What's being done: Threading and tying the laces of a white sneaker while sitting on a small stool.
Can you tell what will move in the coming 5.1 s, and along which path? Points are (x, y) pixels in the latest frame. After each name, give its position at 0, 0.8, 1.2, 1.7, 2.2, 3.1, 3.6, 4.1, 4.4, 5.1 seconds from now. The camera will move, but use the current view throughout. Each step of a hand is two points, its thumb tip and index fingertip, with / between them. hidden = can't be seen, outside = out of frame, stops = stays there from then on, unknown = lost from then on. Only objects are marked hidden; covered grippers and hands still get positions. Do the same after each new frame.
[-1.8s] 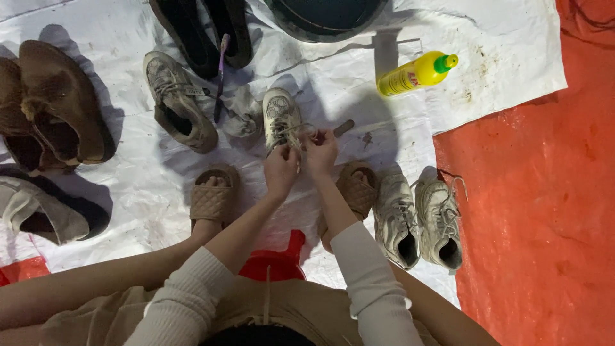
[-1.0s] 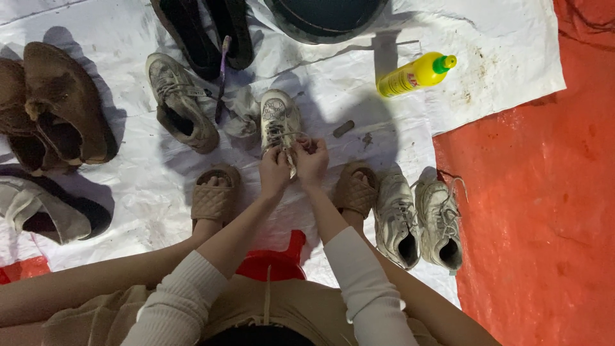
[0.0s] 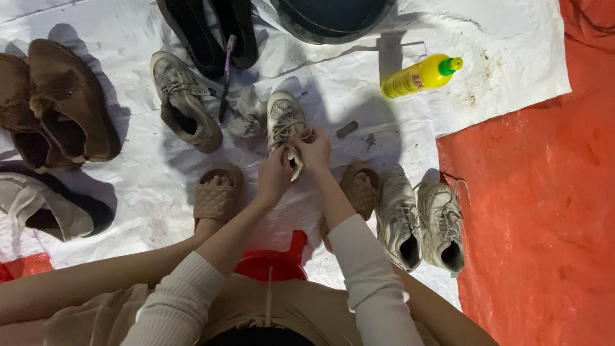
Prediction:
off-white shoelace: (287, 136) (281, 141) (269, 150) (250, 165) (278, 148) (281, 157) stops
left hand: (292, 165)/(286, 152) (283, 162)/(277, 157) (255, 169)/(251, 170) (224, 183)/(218, 180) (269, 152)/(271, 144) (273, 165)/(272, 165) (272, 175)/(274, 177) (278, 161)/(280, 144) (277, 162)/(277, 150) (275, 177)/(271, 162)
right hand: (292, 137)/(301, 137) (288, 165)/(296, 137) (287, 164)/(290, 155) (292, 158)/(288, 161) (294, 159)/(290, 154) (288, 170)/(287, 169) (273, 173)/(278, 166) (277, 180)/(279, 176) (277, 181)/(276, 179) (295, 175)/(299, 170)

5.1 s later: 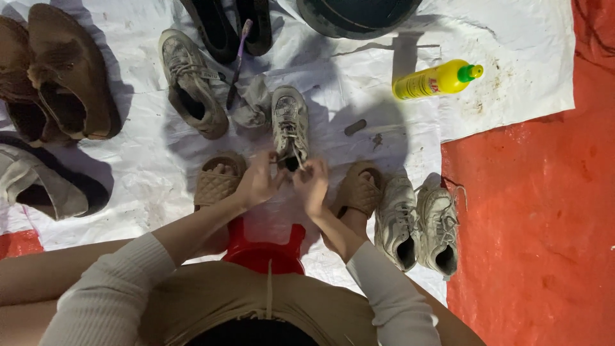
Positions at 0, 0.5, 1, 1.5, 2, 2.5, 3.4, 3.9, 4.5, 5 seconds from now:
off-white shoelace: (290, 151) (288, 149) (293, 152) (297, 163) (291, 148) (286, 143) (289, 143) (287, 142) (286, 142) (284, 147)
left hand: (281, 170)/(277, 155) (277, 166)/(268, 172) (281, 154)/(277, 147) (280, 149)/(280, 145) (283, 155)/(280, 148) (276, 148)/(275, 142) (284, 155)/(283, 147) (283, 152)/(280, 142) (281, 148)/(281, 141) (269, 139)/(272, 141)
right hand: (299, 169)/(304, 164) (297, 156)/(294, 151) (304, 164)/(304, 158) (303, 185)/(301, 183) (301, 157)/(306, 160) (288, 150)/(295, 154) (295, 147)/(298, 149) (292, 147)/(299, 150) (289, 145)/(296, 145) (298, 155)/(309, 148)

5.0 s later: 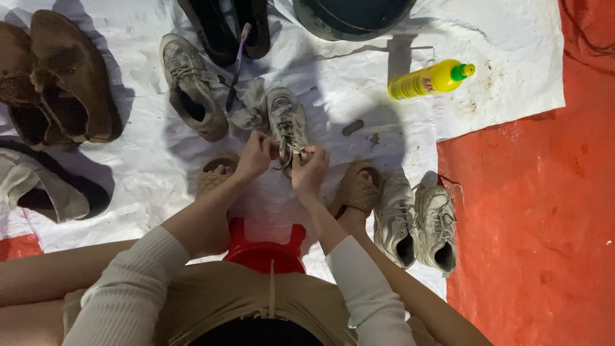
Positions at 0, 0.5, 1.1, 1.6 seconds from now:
off-white shoelace: (283, 147) (257, 135) (276, 143) (284, 145)
left hand: (268, 140)/(270, 142) (208, 126)/(208, 128) (273, 152)/(269, 141) (282, 162)/(286, 151)
right hand: (296, 155)/(307, 148) (301, 151)/(301, 150) (282, 161)/(295, 162) (278, 155)/(280, 156)

